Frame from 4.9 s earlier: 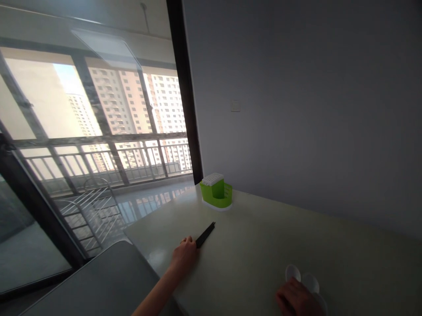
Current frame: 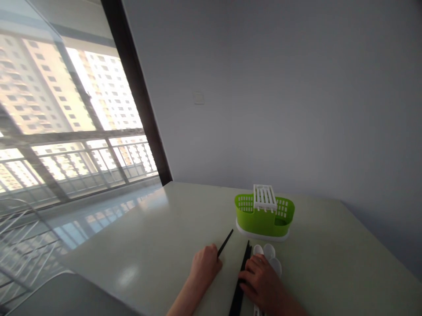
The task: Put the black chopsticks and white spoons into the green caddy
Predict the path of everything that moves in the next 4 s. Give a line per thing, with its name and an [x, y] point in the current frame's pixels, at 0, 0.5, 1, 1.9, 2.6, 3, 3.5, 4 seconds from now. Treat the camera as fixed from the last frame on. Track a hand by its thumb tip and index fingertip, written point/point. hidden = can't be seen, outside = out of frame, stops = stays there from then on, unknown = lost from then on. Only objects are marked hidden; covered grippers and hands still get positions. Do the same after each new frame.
pair of black chopsticks: [219, 253] [224, 244] [226, 246] [250, 194] stops
pair of black chopsticks: [241, 276] [241, 276] [241, 276] [241, 276] [241, 276] [237, 273] [218, 254] [235, 255]
left hand: [213, 258]/[214, 256] [227, 248]/[230, 244] [230, 244]/[232, 246] [249, 195]/[251, 194] [233, 243]/[234, 243] [236, 280]/[232, 272] [215, 260]/[216, 258] [234, 257]/[237, 257]
right hand: [242, 283]/[239, 281] [231, 267]/[229, 255] [233, 262]/[231, 261] [244, 257]/[239, 253] [252, 248]/[248, 244] [242, 263]/[236, 259] [236, 269]/[233, 271] [231, 270]/[234, 274]

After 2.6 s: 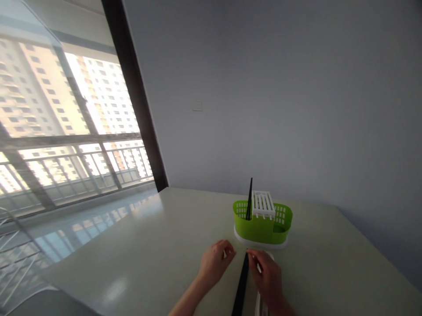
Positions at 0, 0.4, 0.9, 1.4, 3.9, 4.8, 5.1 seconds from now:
pair of black chopsticks: [242, 283] [236, 285] [216, 265] [233, 265] [247, 202] stops
pair of black chopsticks: [245, 283] [245, 283] [245, 283] [245, 283] [245, 283] [218, 274] [213, 261]
left hand: [232, 252]/[232, 253] [235, 293]/[230, 284] [212, 271]/[213, 269] [233, 267]/[235, 267] [234, 212]/[234, 211] [210, 283]/[212, 279] [214, 262]/[218, 258]
right hand: [251, 257]/[247, 253] [241, 273]/[235, 270] [235, 281]/[231, 283] [230, 282]/[232, 286] [231, 282]/[236, 286] [229, 292]/[235, 301] [223, 296]/[229, 289]

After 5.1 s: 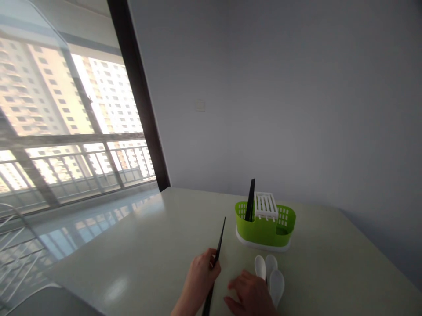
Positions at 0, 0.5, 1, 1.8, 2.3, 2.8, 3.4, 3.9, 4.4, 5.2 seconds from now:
pair of black chopsticks: [215, 262] [232, 259] [232, 264] [242, 198] [247, 202] stops
white spoon: [260, 268] [260, 268] [260, 268] [260, 268] [260, 268] [260, 268] [258, 263] [245, 248] [243, 260] [240, 201]
left hand: [216, 264]/[220, 259] [233, 265]/[236, 263] [235, 259]/[236, 256] [243, 191]/[242, 189] [247, 197]/[246, 195] [241, 219]/[242, 216] [254, 263]/[254, 261] [238, 241]/[239, 240] [235, 251]/[237, 249] [238, 195]/[236, 196]
right hand: [225, 298]/[230, 291] [232, 282]/[236, 290] [233, 285]/[234, 288] unknown

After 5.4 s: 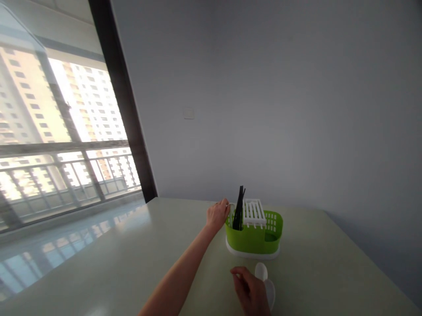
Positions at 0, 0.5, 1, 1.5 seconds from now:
white spoon: [261, 273] [261, 273] [261, 274] [240, 258]
left hand: [229, 206]/[227, 206] [228, 215]/[226, 213] [258, 268]/[256, 266] [235, 245]/[235, 249]
right hand: [234, 278]/[231, 276] [227, 296]/[225, 301] [226, 300]/[227, 309] [227, 293]/[226, 292]

